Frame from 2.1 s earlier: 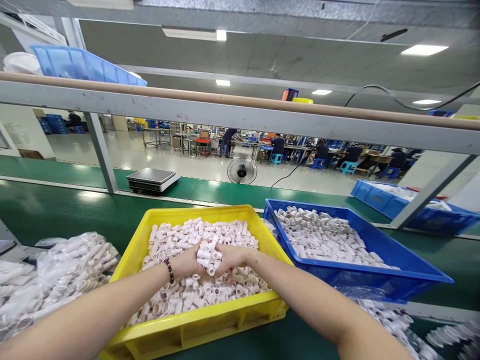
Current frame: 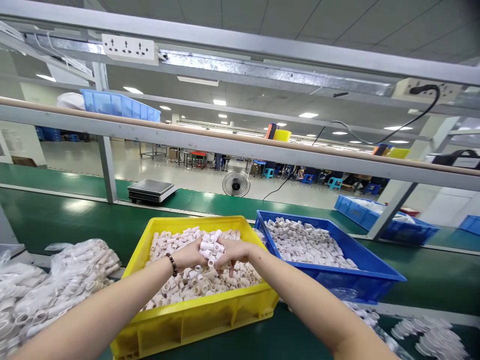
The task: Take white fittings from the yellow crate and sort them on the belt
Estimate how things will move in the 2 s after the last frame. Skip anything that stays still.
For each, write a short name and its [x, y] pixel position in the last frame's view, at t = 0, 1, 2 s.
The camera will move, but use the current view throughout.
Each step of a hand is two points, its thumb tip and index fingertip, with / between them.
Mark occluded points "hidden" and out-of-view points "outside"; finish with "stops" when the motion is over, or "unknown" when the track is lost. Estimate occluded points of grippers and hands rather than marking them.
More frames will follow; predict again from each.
handful of white fittings: [211, 247] outside [256, 336]
right hand: [217, 271]/[208, 250] outside/[247, 345] [269, 357]/[270, 323]

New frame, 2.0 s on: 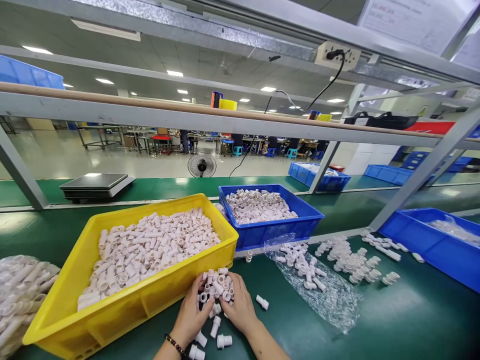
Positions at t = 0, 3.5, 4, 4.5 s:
handful of white fittings: [216, 287] [223, 290] [212, 291] [209, 295]
right hand: [227, 298]/[227, 274] [231, 332]/[229, 310] [229, 320]/[233, 305] [230, 318]/[234, 298]

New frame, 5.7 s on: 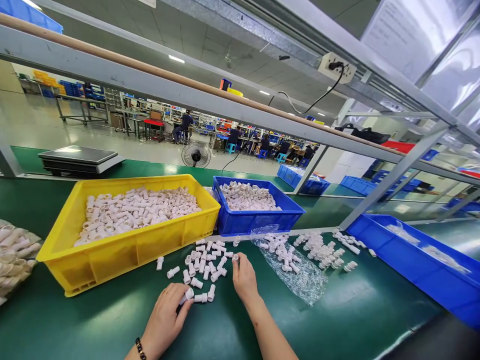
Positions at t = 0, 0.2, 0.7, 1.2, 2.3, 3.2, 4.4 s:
white plastic fitting: [187, 295] [177, 281] [158, 277] stops
white plastic fitting: [235, 258] [241, 257] stops
white plastic fitting: hidden hidden [178, 293] [180, 293] [176, 297] [179, 292] [181, 308]
white plastic fitting: [211, 293] [211, 293] [211, 293] [211, 293] [211, 293] [213, 289] [229, 281]
left hand: [190, 301]/[191, 291] [178, 287]/[181, 275] [162, 277]/[160, 278] [180, 294]/[184, 283] [183, 294]/[183, 291] [180, 296]/[185, 286] [182, 308]/[184, 309]
right hand: [236, 262]/[235, 257] [241, 258]/[240, 256] [245, 260]/[244, 259] [237, 276]/[235, 273] [244, 271]/[239, 268] [214, 292]/[207, 284] [201, 303]/[198, 303]

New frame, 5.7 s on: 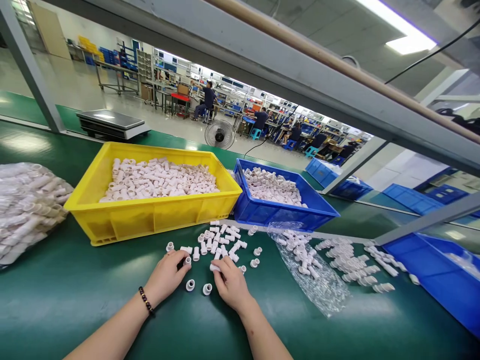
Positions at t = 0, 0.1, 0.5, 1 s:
white plastic fitting: [215, 268] [219, 275] [219, 283] [219, 283]
right hand: [217, 271]/[211, 265] [219, 277]/[215, 274] [232, 265]/[224, 260] [232, 263]/[226, 256]

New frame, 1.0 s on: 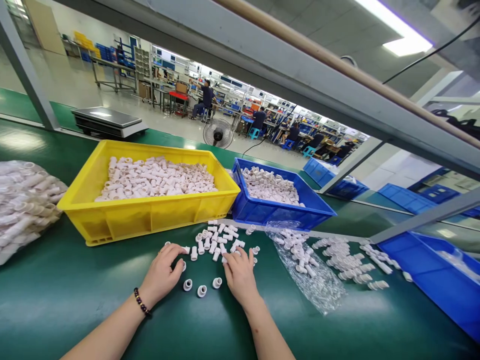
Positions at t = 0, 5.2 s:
right hand: [230, 263]/[224, 255] [246, 236]/[242, 233]

